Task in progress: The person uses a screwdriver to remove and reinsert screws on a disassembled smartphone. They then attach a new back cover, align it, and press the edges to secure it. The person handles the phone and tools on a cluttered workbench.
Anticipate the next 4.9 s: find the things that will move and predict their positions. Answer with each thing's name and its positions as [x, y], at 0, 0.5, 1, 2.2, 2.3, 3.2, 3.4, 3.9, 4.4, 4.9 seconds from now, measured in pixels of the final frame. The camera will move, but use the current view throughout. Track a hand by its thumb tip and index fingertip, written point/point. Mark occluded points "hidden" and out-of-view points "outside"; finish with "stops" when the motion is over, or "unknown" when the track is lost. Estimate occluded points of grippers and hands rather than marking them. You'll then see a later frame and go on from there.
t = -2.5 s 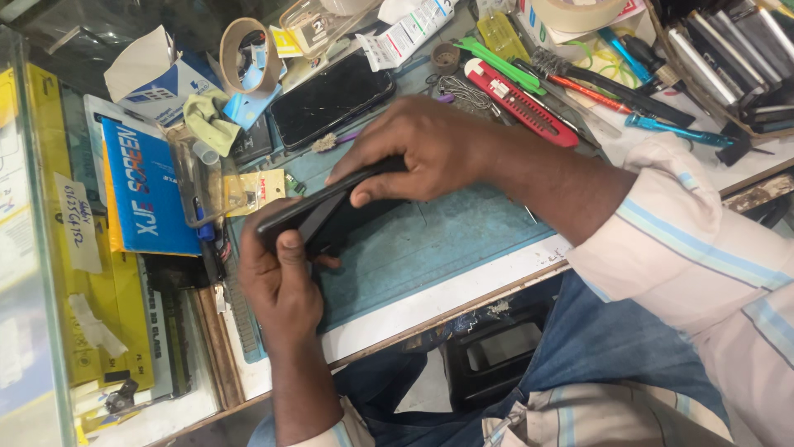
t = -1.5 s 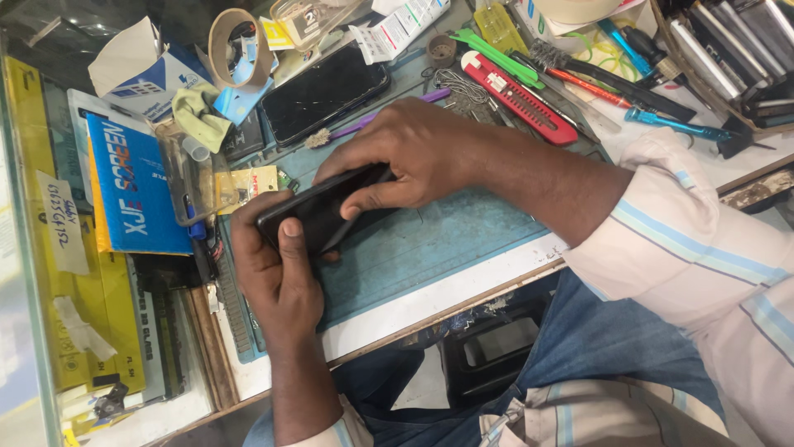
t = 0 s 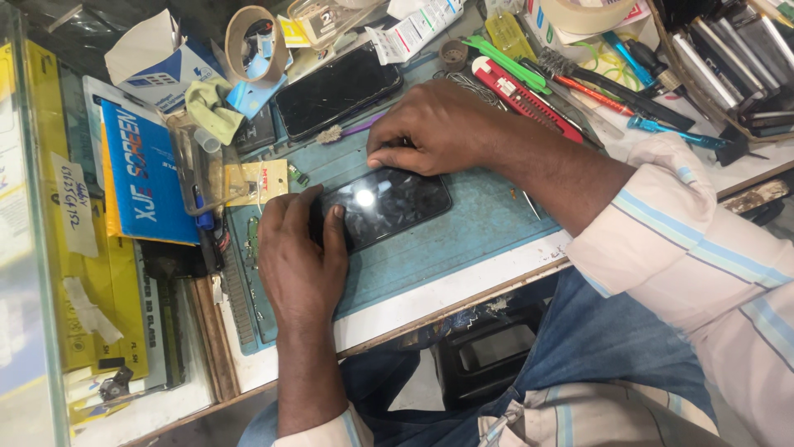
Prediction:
black smartphone: [381, 206] [571, 89] [571, 89] [571, 89] [571, 89] [397, 175] [390, 171] [367, 207] [363, 202] [356, 202]
left hand: [338, 208]/[315, 187] [362, 216]/[324, 180] [361, 245]/[331, 212] [86, 366]/[25, 340] [165, 339]/[114, 286] [389, 229]/[349, 158] [391, 226]/[340, 166] [351, 220]/[324, 207] [346, 218]/[321, 205] [329, 215]/[302, 200]
right hand: [376, 166]/[378, 158] [376, 175]/[388, 163] [436, 141]/[445, 126] [579, 55]/[598, 44] [574, 58]/[593, 51] [430, 201]/[395, 138] [425, 197]/[376, 132] [379, 224]/[343, 185] [366, 216]/[343, 186] [366, 210]/[334, 187]

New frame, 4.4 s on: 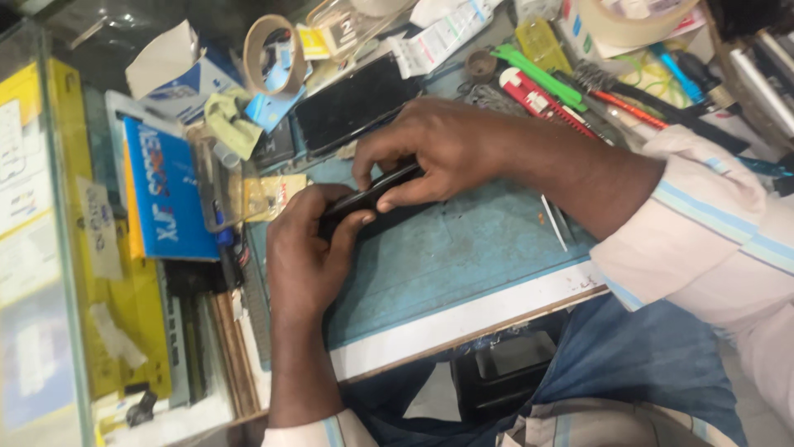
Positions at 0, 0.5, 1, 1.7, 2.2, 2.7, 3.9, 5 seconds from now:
black smartphone: [382, 199] [375, 198] [376, 198] [380, 196] [378, 198] [379, 198] [383, 190] [415, 219]
left hand: [368, 214]/[344, 200] [351, 211]/[325, 196] [347, 210]/[337, 190] [365, 217]/[339, 185] [370, 218]/[340, 184] [367, 218]/[341, 183] [380, 227]/[334, 166] [419, 264]/[365, 189]
right hand: [389, 212]/[367, 182] [390, 206]/[358, 183] [393, 205]/[361, 166] [392, 205]/[373, 170] [385, 200]/[370, 167] [387, 200]/[375, 167] [390, 191]/[367, 156] [390, 210]/[393, 183]

